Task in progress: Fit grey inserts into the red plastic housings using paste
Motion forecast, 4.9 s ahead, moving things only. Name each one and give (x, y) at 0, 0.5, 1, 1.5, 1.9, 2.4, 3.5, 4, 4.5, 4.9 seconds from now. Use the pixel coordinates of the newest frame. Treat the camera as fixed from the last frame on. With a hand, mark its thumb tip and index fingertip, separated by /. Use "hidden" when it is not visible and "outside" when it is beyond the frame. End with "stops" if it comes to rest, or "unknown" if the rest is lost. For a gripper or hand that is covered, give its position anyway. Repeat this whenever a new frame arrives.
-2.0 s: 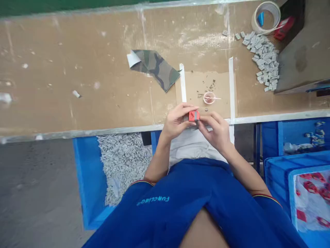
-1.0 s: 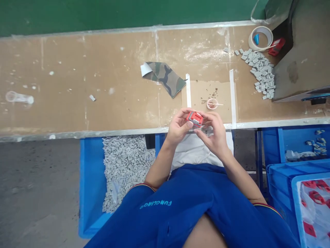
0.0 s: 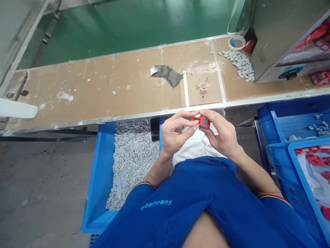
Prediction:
red plastic housing with grey insert: (202, 122) (202, 116) (201, 104) (199, 102) (199, 102) (198, 99) (195, 97) (197, 99) (197, 99) (198, 102)
left hand: (200, 127)/(200, 124) (203, 127)/(200, 105) (205, 112)/(204, 99) (203, 107)/(204, 97) (202, 106)/(204, 98) (200, 105)/(201, 93) (197, 103)/(199, 91) (200, 105)/(200, 94) (201, 106)/(200, 98) (200, 106)/(201, 99)
right hand: (200, 127)/(195, 114) (202, 124)/(203, 108) (207, 108)/(206, 106) (203, 104)/(203, 106) (202, 104)/(203, 107) (202, 101)/(203, 103) (200, 103)/(198, 99) (201, 103)/(199, 101) (202, 103)/(200, 102) (201, 104)/(201, 106)

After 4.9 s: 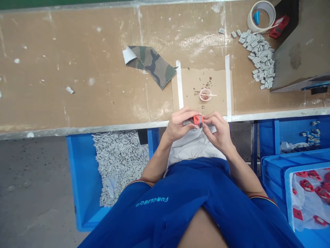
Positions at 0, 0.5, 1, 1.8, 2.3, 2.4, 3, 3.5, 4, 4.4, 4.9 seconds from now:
red plastic housing with grey insert: (198, 120) (198, 124) (202, 125) (205, 129) (199, 130) (197, 131) (197, 140) (194, 143) stops
left hand: (201, 129)/(202, 115) (195, 132)/(201, 117) (205, 136)/(206, 118) (211, 142)/(214, 113) (203, 142)/(206, 117) (202, 143)/(205, 117) (201, 149)/(207, 131) (198, 151)/(203, 136) (192, 151)/(204, 130) (193, 149)/(203, 131) (194, 151)/(202, 135)
right hand: (203, 124)/(202, 126) (201, 132)/(202, 129) (207, 133)/(206, 130) (210, 138)/(208, 138) (204, 145)/(201, 146) (206, 144)/(201, 144) (204, 145)/(195, 140) (200, 147)/(192, 144) (196, 147)/(188, 143) (195, 146)/(187, 141) (195, 148)/(188, 145)

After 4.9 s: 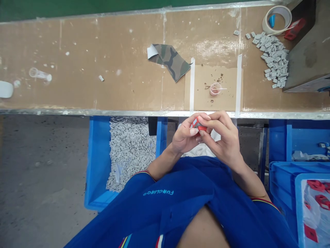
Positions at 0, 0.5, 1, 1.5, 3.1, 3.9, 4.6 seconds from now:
red plastic housing with grey insert: (200, 124) (213, 122) (212, 120) (208, 121) outside hidden hidden
left hand: (201, 131)/(209, 122) (210, 130)/(217, 110) (211, 127)/(210, 114) (205, 126)/(206, 115) (242, 98)/(229, 99) (311, 127)/(329, 113) (329, 128)/outside
right hand: (202, 131)/(195, 126) (214, 120)/(214, 118) (216, 110)/(215, 115) (207, 128)/(204, 113) outside outside outside

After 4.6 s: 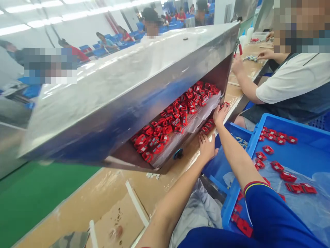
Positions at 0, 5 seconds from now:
left hand: (217, 149)/(212, 134) (125, 245)/outside

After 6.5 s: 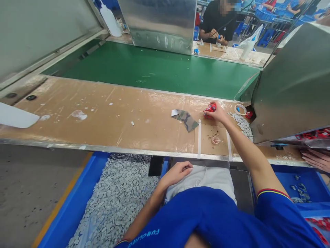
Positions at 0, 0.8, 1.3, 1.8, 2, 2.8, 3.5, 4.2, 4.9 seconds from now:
red plastic housing: hidden (227, 116) (224, 146) (217, 158) (210, 153) (209, 150) stops
left hand: (193, 169)/(193, 171) (206, 168)/(207, 169) (217, 159)/(219, 147) (220, 164)/(224, 152) (211, 157)/(212, 148) (211, 153)/(211, 148) stops
right hand: (205, 113)/(210, 105) (219, 115)/(226, 116) (231, 141)/(219, 139) (221, 151)/(215, 146) (217, 150)/(216, 152) (224, 138)/(223, 138) (224, 144)/(224, 146) (220, 145)/(221, 147) (238, 137)/(236, 134)

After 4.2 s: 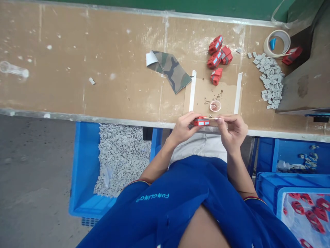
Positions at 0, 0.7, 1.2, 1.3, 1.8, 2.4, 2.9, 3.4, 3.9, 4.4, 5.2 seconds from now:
red plastic housing: (202, 122) (200, 122) (200, 123) (200, 123) (200, 124) (198, 123) (199, 125) (199, 128) (199, 127) (198, 130) (201, 124)
thin white applicator stick: (212, 118) (219, 107) stops
small grey insert: hidden hidden hidden hidden (253, 104) (239, 117) (222, 127) (205, 127) (204, 126) (203, 130) (207, 123)
left hand: (202, 125)/(204, 120) (202, 126)/(203, 120) (203, 127)/(203, 121) (203, 127)/(203, 121) (200, 128)/(206, 120) (200, 128)/(203, 119) (201, 131)/(204, 118) stops
right hand: (219, 119)/(220, 121) (253, 104)/(251, 98) (258, 102)/(253, 100) (256, 105)/(254, 101) (253, 106)/(250, 106) (241, 118)/(237, 117) (221, 127)/(220, 122) (204, 127)/(205, 128) (207, 127)/(203, 132) (205, 133)/(201, 133) (209, 125)/(204, 123)

